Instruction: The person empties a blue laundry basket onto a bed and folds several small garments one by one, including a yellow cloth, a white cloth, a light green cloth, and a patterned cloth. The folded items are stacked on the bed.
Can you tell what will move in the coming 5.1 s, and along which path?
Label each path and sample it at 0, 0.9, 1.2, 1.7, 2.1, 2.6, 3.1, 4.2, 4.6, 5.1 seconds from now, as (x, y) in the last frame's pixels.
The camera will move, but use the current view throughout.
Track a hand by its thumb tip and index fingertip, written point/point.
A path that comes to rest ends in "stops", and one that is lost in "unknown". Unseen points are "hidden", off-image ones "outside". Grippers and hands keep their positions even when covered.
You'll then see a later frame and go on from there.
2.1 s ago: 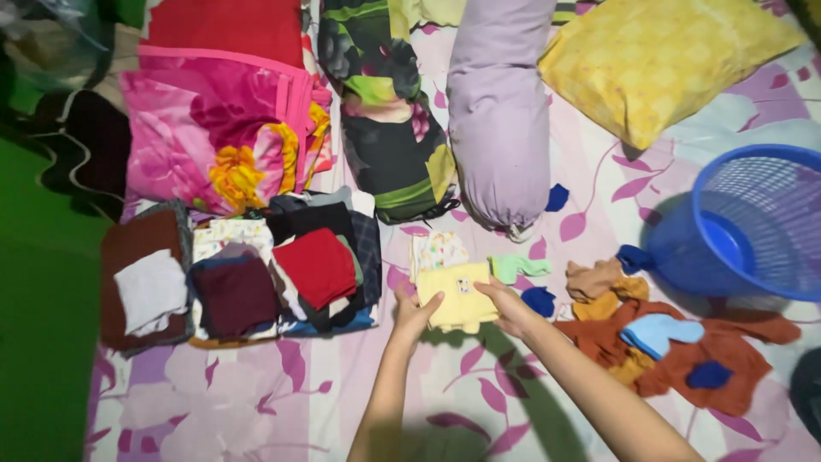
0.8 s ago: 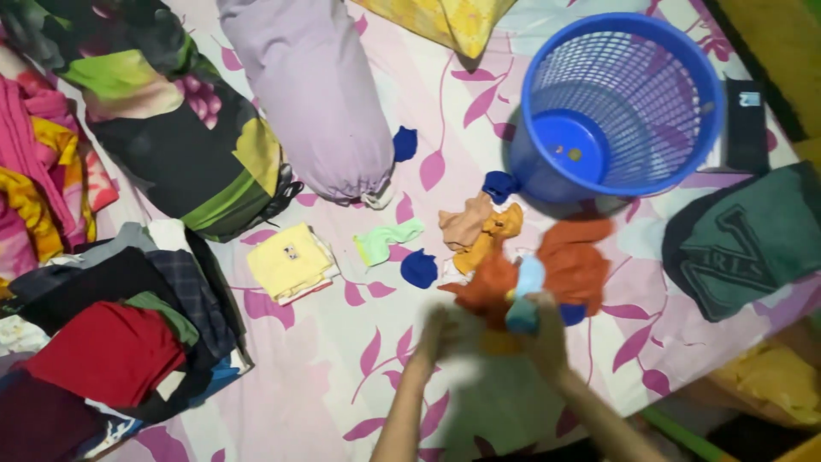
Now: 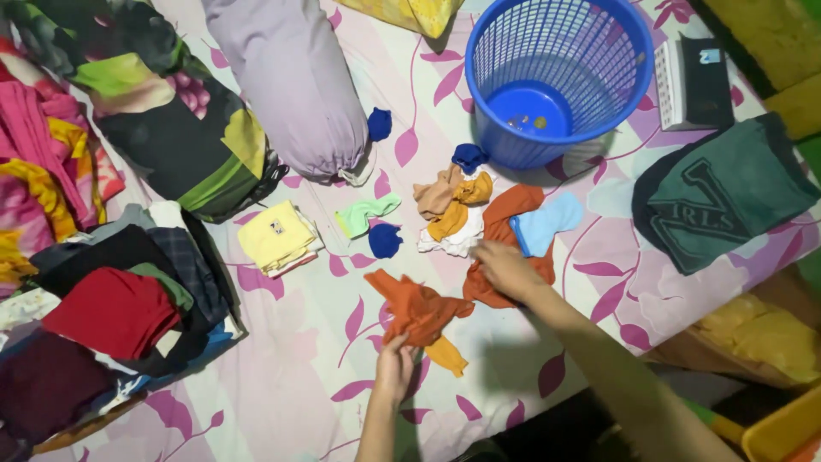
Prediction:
white patterned baby garment: (452, 239) (443, 334) (412, 424) (413, 407) outside (317, 431) outside (313, 424) outside outside
small rust-orange shorts: (417, 309) (446, 295) stops
left hand: (404, 333)/(411, 321) (435, 355)/(456, 306) outside/(428, 406) outside/(302, 451) outside outside outside outside/(300, 442) outside outside
right hand: (483, 269)/(472, 251) (486, 391)/(476, 362) (472, 438)/(462, 371) (415, 446)/(413, 435) outside outside outside outside outside outside

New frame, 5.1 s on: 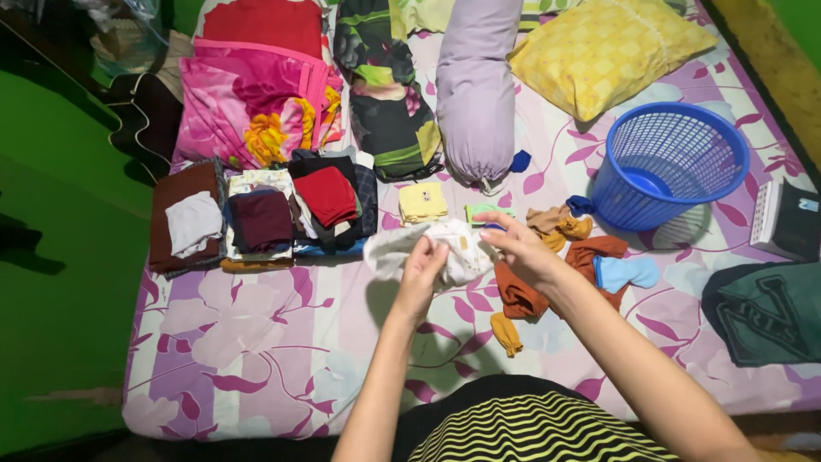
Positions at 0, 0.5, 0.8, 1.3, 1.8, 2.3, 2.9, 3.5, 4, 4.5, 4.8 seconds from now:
white patterned baby garment: (436, 252) (456, 249) (452, 257) (462, 268) (469, 266) (457, 241) (470, 267) (463, 261) (480, 238) (459, 247) (457, 252)
left hand: (443, 246)/(451, 233) (442, 252)/(438, 233) (445, 253)/(446, 243) (446, 241)/(457, 242) (423, 231)/(428, 223) (412, 224)/(436, 220) (446, 242)/(454, 228) (432, 238)/(453, 227) (455, 246)/(420, 210) (410, 225)/(405, 221) (406, 231)/(399, 224)
right hand: (486, 234)/(476, 223) (479, 242)/(474, 210) (469, 249)/(477, 239) (472, 303)/(462, 295) (482, 254)/(482, 248) (481, 224)/(490, 227) (473, 246)/(466, 242) (478, 251)/(471, 251) (478, 219)/(473, 208) (493, 247)/(496, 224) (487, 259)/(491, 243)

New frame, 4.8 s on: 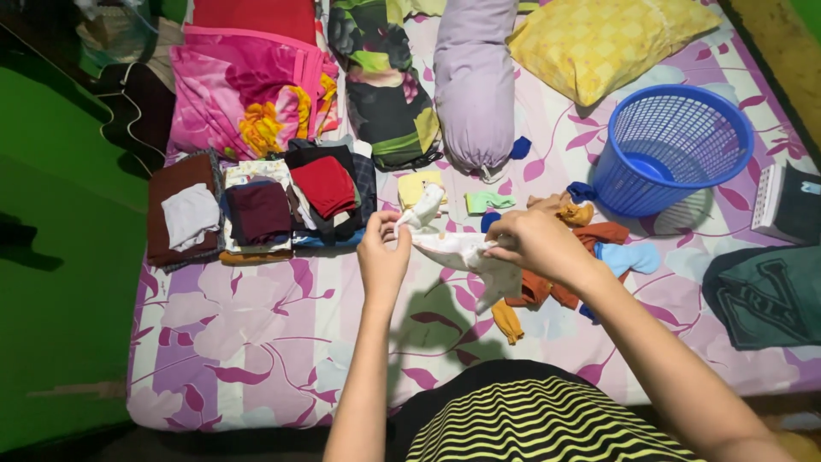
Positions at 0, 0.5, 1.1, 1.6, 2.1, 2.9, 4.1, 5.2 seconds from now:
white patterned baby garment: (455, 248) (468, 256) (461, 229) (477, 245) (485, 254) (470, 246) (453, 203) (431, 272)
left hand: (404, 226)/(396, 219) (449, 240)/(442, 211) (447, 241)/(438, 220) (477, 256)/(475, 231) (455, 249)/(475, 228) (445, 234)/(426, 189) (406, 190)/(407, 178) (423, 327)/(422, 318)
right hand: (487, 255)/(490, 239) (467, 239)/(465, 230) (483, 241)/(479, 231) (495, 238)/(494, 228) (497, 249)/(494, 240) (499, 240)/(504, 222) (504, 170)/(492, 152) (462, 306)/(457, 299)

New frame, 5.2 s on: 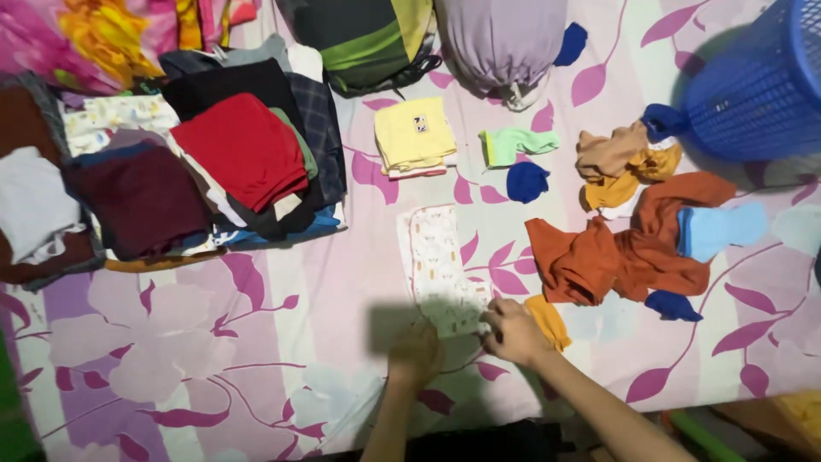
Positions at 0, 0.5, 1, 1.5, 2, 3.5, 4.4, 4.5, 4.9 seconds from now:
white patterned baby garment: (440, 269) (446, 279) (443, 273) (445, 287) (453, 257) (450, 256) (441, 252) stops
left hand: (433, 345)/(430, 331) (433, 305)/(419, 308) (434, 341)/(429, 316) (435, 336)/(429, 323) (405, 236)/(396, 225) (419, 257)/(415, 243) (409, 263)/(400, 264) (416, 266)/(402, 270) (416, 274)/(405, 281)
right hand: (490, 332)/(482, 320) (452, 238)/(467, 231) (490, 338)/(477, 316) (500, 327)/(491, 312) (482, 221)/(480, 197) (484, 295)/(482, 285) (481, 300)/(482, 291) (476, 303)/(482, 296) (475, 271)/(480, 275)

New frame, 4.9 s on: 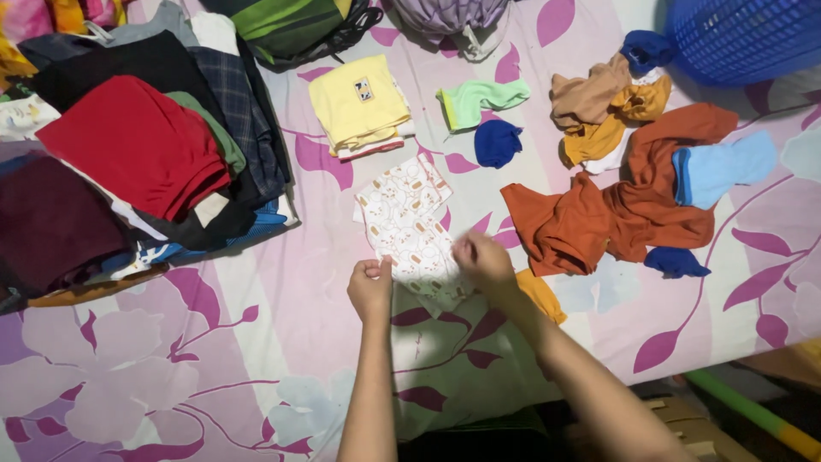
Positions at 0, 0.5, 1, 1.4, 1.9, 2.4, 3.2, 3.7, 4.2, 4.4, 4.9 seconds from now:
left hand: (389, 259)/(378, 267) (420, 274)/(411, 280) (427, 279)/(421, 280) (437, 288)/(437, 285) (431, 283)/(422, 281) (427, 286)/(411, 291) (428, 289)/(423, 283) (440, 295)/(444, 282) (435, 288)/(440, 285) (435, 292)/(439, 296) (421, 173)/(394, 159)
right hand: (454, 249)/(460, 252) (433, 178)/(446, 175) (451, 174)/(468, 167) (455, 279)/(464, 276) (458, 266)/(477, 260) (474, 258)/(479, 247) (422, 193)/(433, 186) (422, 226)/(416, 189) (446, 186)/(453, 170) (462, 187)/(468, 169) (419, 210)/(430, 181)

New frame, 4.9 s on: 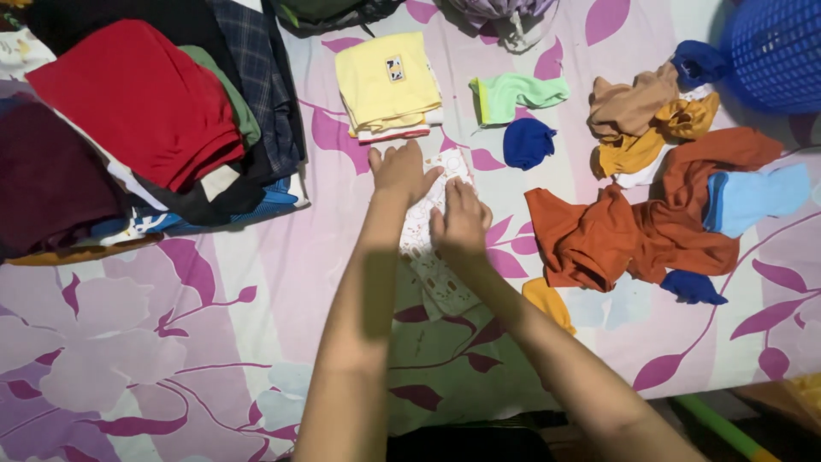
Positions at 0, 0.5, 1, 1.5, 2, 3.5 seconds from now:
white patterned baby garment: (434, 237) (438, 240) (432, 211) (436, 176) (453, 256) (368, 86)
left hand: (441, 172)/(413, 154) (439, 173)/(428, 158) (412, 175)/(388, 141) (413, 239)/(421, 222) (438, 314)/(439, 309) (423, 143)/(397, 99)
right hand: (436, 212)/(450, 182) (427, 196)/(424, 190) (428, 171)/(422, 157) (482, 262)/(447, 243) (491, 329)/(467, 295) (604, 206)/(622, 173)

